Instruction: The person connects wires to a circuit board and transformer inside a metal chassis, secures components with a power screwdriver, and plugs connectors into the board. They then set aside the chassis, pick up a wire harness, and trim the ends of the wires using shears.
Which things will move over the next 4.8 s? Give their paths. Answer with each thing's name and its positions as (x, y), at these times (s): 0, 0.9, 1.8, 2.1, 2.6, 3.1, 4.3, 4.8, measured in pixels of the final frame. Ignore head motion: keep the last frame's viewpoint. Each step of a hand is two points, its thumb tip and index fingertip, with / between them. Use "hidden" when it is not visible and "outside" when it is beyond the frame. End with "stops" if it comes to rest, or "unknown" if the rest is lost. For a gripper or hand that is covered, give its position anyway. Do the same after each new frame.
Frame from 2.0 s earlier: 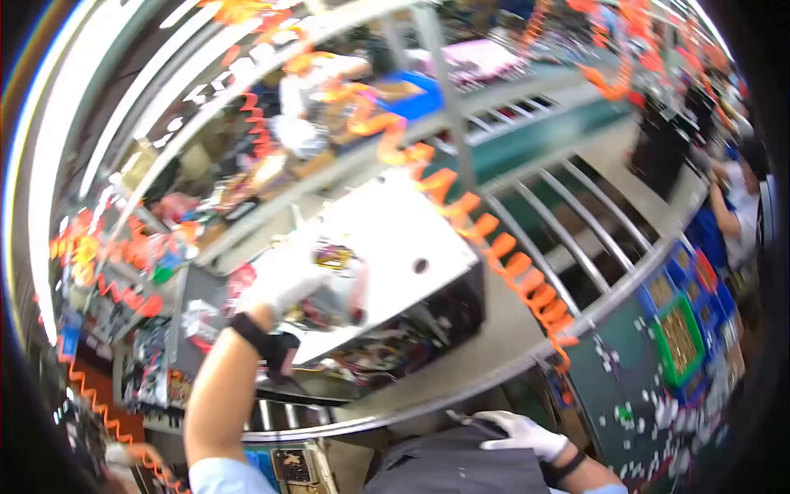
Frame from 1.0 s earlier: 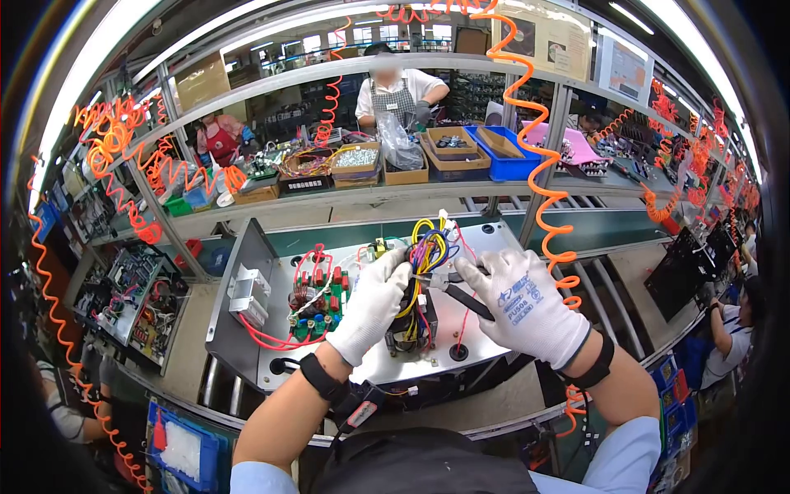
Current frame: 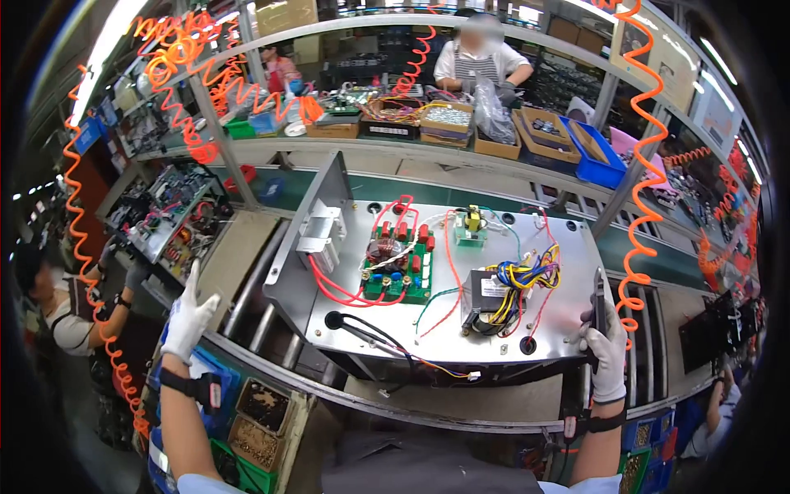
black-handled wire cutters: (600, 311) (584, 289) (580, 301) stops
long red and green wire with white connectors: (452, 278) (447, 282) (544, 115) (622, 203) (578, 155) (617, 171) (611, 125) (642, 170)
left hand: (208, 296)/(192, 261) (430, 344)/(425, 328) (688, 123)/(625, 46) (738, 257)/(708, 173) (600, 189)/(598, 83) (582, 254)/(640, 122) (293, 259)/(308, 235) (285, 264)/(301, 232)
right hand: (590, 331)/(592, 305) (575, 309)/(598, 279) (593, 335)/(601, 306) (600, 278)/(605, 234) (634, 208)/(626, 203) (677, 152)/(653, 149) (623, 10)/(615, 2) (691, 177)/(694, 149)

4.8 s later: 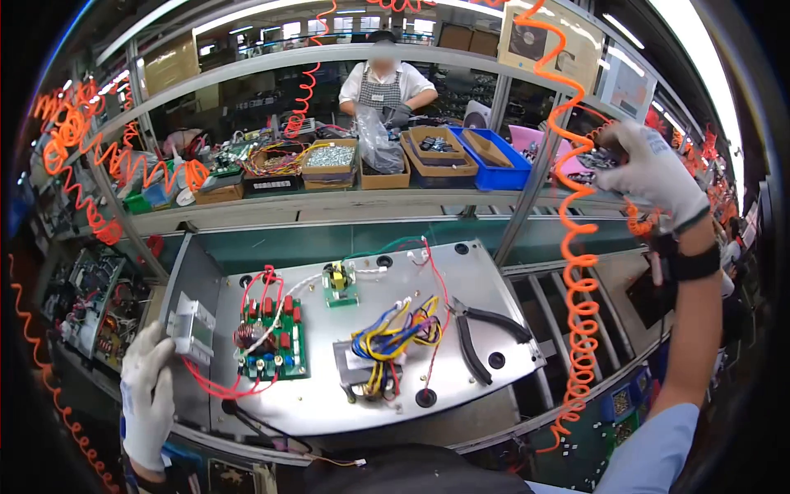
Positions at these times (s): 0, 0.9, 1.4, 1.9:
long red and green wire with white connectors: (543, 173) (619, 386) (644, 330) (645, 409)
left hand: (163, 377)/(166, 345) (588, 439)/(601, 418) (402, 460)/(414, 442) (598, 426)/(610, 410)
right hand: (607, 172)/(608, 136) (639, 372)/(641, 358) (687, 300)/(685, 296) (661, 402)/(670, 391)

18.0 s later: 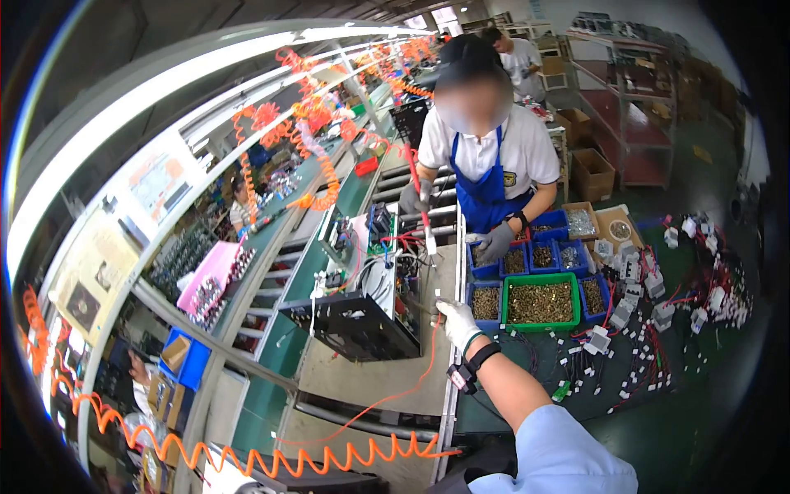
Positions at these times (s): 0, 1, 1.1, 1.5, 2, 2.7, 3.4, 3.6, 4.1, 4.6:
long red and green wire with white connectors: hidden (336, 421) (328, 436) (319, 488) outside outside outside outside outside outside

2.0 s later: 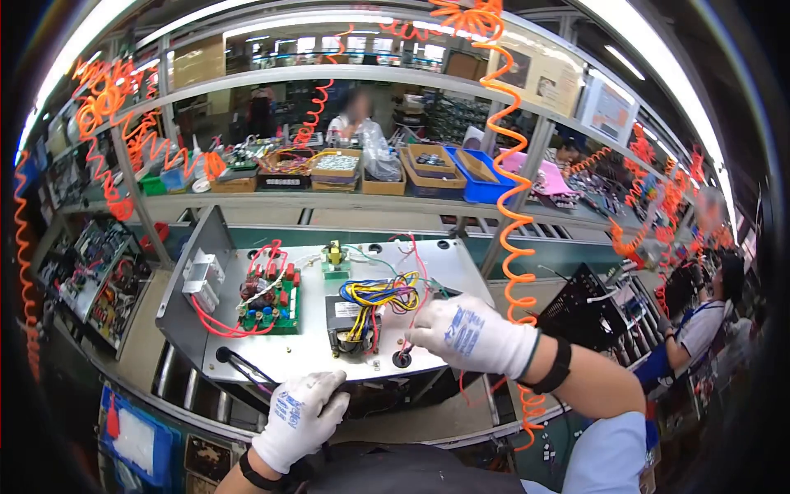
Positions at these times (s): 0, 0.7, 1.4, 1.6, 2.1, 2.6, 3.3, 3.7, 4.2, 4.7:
long red and green wire with white connectors: (467, 377) (464, 388) (441, 376) (442, 377) (440, 307) (432, 308) (447, 360) (455, 387) (452, 387) (466, 330)
left hand: (343, 399)/(340, 379) (351, 396)/(348, 379) (356, 403)/(353, 389) (359, 406)/(357, 395) (384, 396)/(383, 389) (397, 382)/(396, 391) (332, 487)/(331, 462) (106, 452)/(113, 440) (403, 381)/(399, 371) (333, 400)/(334, 401)
right hand: (432, 342)/(425, 339) (410, 355)/(407, 355) (435, 393)/(452, 363) (433, 401)/(442, 391) (418, 351)/(423, 350) (417, 356)/(412, 354) (408, 359)/(415, 348) (406, 358)/(415, 345) (409, 356)/(413, 344) (400, 443)/(390, 428)

